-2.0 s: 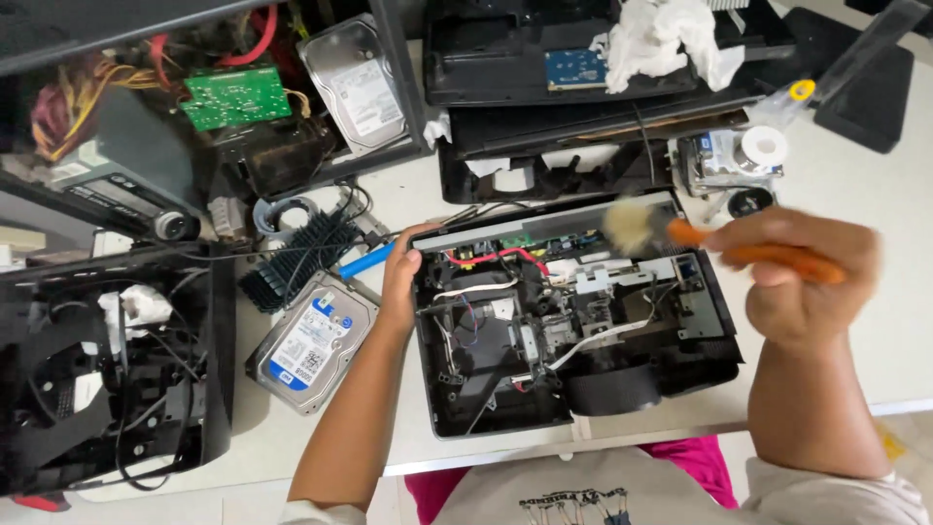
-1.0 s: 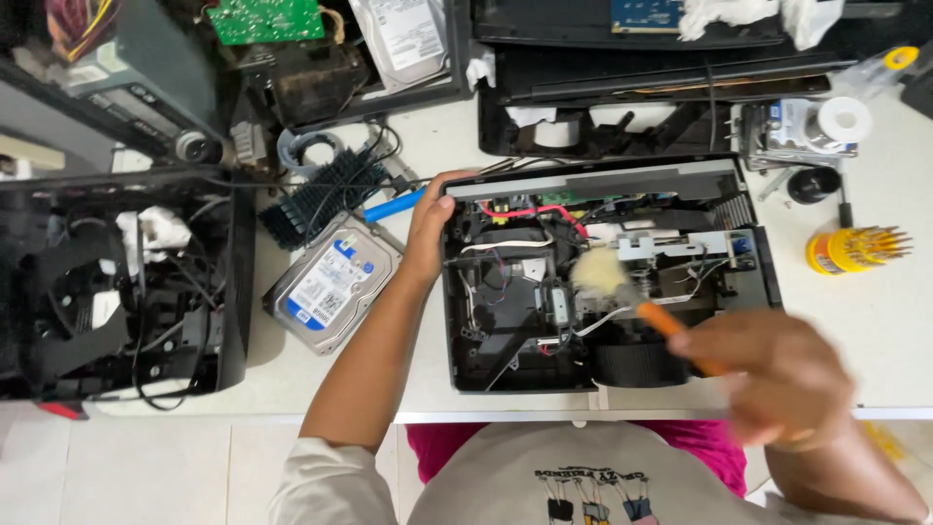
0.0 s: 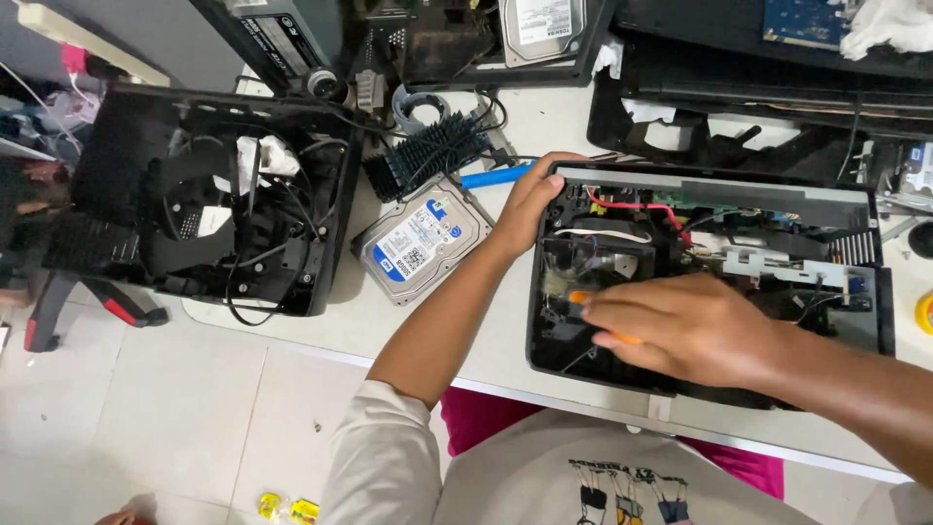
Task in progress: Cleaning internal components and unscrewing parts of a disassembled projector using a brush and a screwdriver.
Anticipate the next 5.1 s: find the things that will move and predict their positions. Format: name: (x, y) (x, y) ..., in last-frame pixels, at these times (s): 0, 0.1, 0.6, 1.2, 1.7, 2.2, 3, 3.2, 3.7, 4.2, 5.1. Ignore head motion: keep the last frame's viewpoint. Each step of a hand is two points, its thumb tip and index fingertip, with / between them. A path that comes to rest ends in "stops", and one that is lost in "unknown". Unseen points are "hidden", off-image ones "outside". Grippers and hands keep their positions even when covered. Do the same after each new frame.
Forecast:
orange-handled paintbrush: (589, 306) (584, 308) (609, 314) (618, 302) (788, 271) outside outside outside outside outside outside
right hand: (597, 349)/(589, 324) (587, 343)/(577, 332) (607, 326)/(605, 316) (622, 303)/(613, 300) (852, 347)/(861, 312) outside outside outside outside outside outside

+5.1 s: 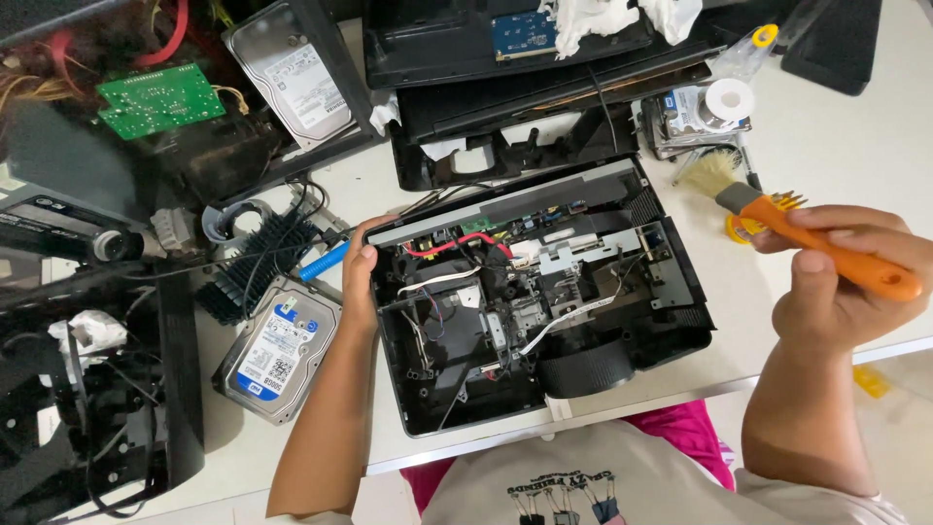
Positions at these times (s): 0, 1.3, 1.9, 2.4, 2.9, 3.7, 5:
orange-handled paintbrush: (787, 226) (684, 188) (691, 185) (684, 191) (683, 192) (701, 191) (570, 241)
right hand: (813, 254)/(846, 233) (696, 222)/(693, 208) (701, 218)/(704, 209) (700, 219)/(700, 210) (701, 217)/(698, 210) (702, 213)/(719, 206) unknown

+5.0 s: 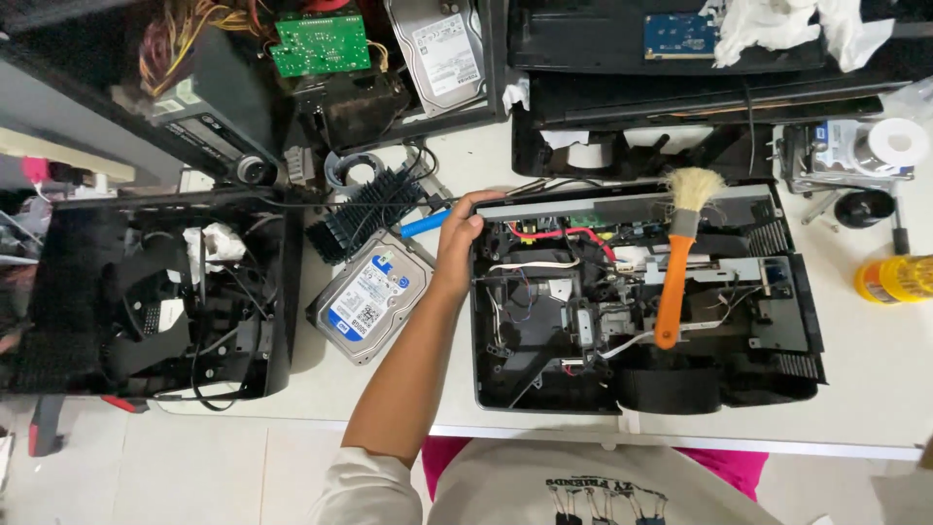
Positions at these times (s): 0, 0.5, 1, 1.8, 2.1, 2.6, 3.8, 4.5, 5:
orange-handled paintbrush: (679, 258) (679, 258) (679, 258) (799, 178) (601, 164) (769, 143) (843, 164) (782, 241) (871, 280)

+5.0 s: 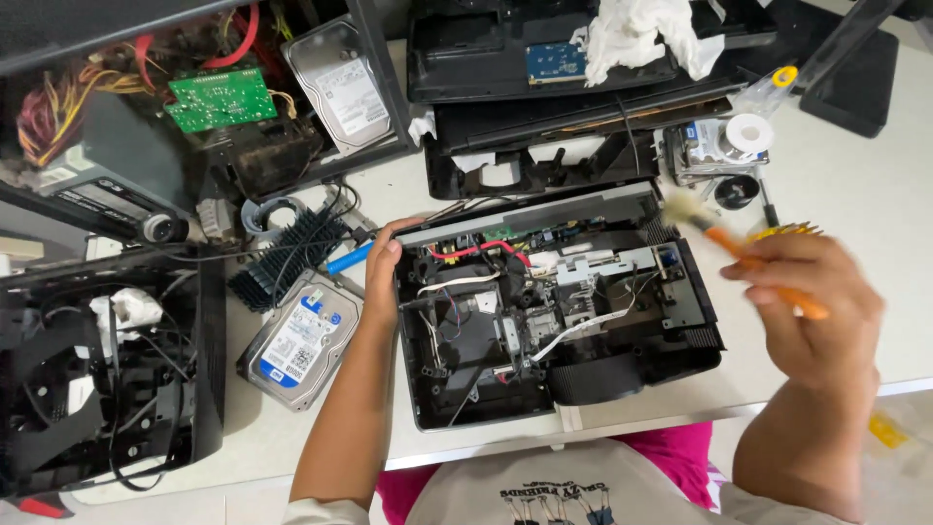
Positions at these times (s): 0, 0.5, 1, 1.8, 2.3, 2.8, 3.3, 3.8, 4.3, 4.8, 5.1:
orange-handled paintbrush: (741, 252) (689, 234) (669, 249) (655, 261) (655, 250) (583, 277) (591, 263) (597, 245) (593, 228) (576, 256) (583, 238)
right hand: (750, 286)/(746, 277) (671, 238)/(704, 230) (665, 235)/(701, 249) (643, 260)/(650, 254) (649, 242)/(659, 254) (576, 301)/(578, 281) (581, 275)/(597, 256) (617, 257)/(614, 239) (600, 221)/(600, 216) (583, 261)/(573, 243) (604, 235)/(587, 238)

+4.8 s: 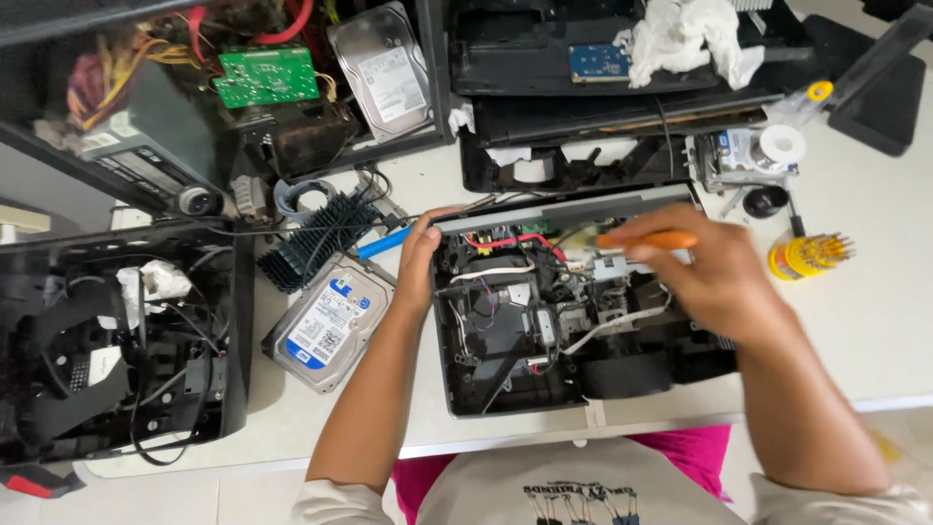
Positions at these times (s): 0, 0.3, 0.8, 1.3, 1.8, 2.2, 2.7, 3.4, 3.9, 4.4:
orange-handled paintbrush: (627, 241) (630, 225) (618, 226) (683, 220) (598, 239) (587, 235) (621, 228) (714, 208) (781, 300) (695, 318)
right hand: (627, 249)/(616, 231) (646, 225)/(628, 228) (640, 218)/(621, 218) (693, 219)/(677, 217) (609, 246)/(593, 232) (595, 234)/(587, 226) (636, 228)/(616, 219) (734, 203)/(712, 210) (895, 332)/(849, 293) (719, 350)/(718, 332)

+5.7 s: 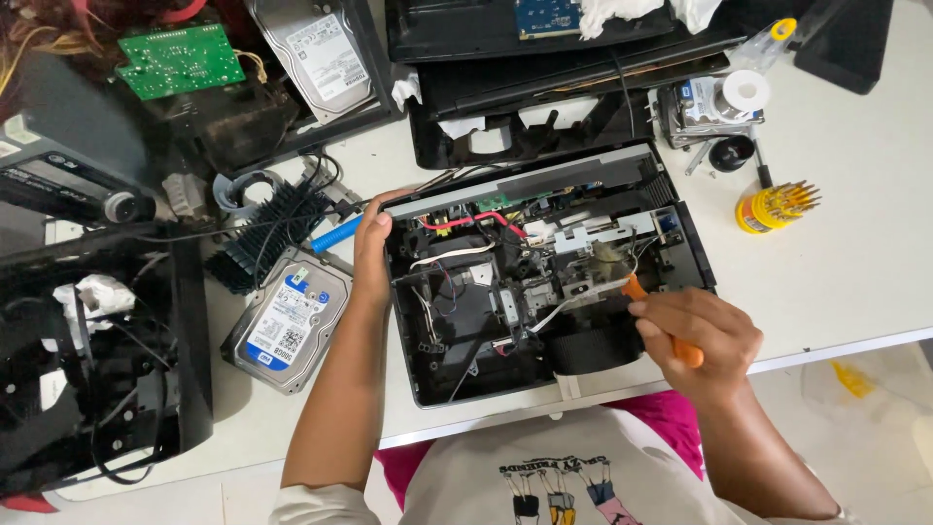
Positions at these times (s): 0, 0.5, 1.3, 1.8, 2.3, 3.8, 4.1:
orange-handled paintbrush: (646, 303) (674, 297) (690, 307) (657, 307) (678, 317) (777, 295) (743, 311)
right hand: (633, 313)/(627, 314) (679, 339)/(672, 318) (706, 343)/(670, 343) (668, 341)/(639, 341) (685, 361)/(662, 350) (861, 326)/(869, 310) (802, 360)/(800, 297)

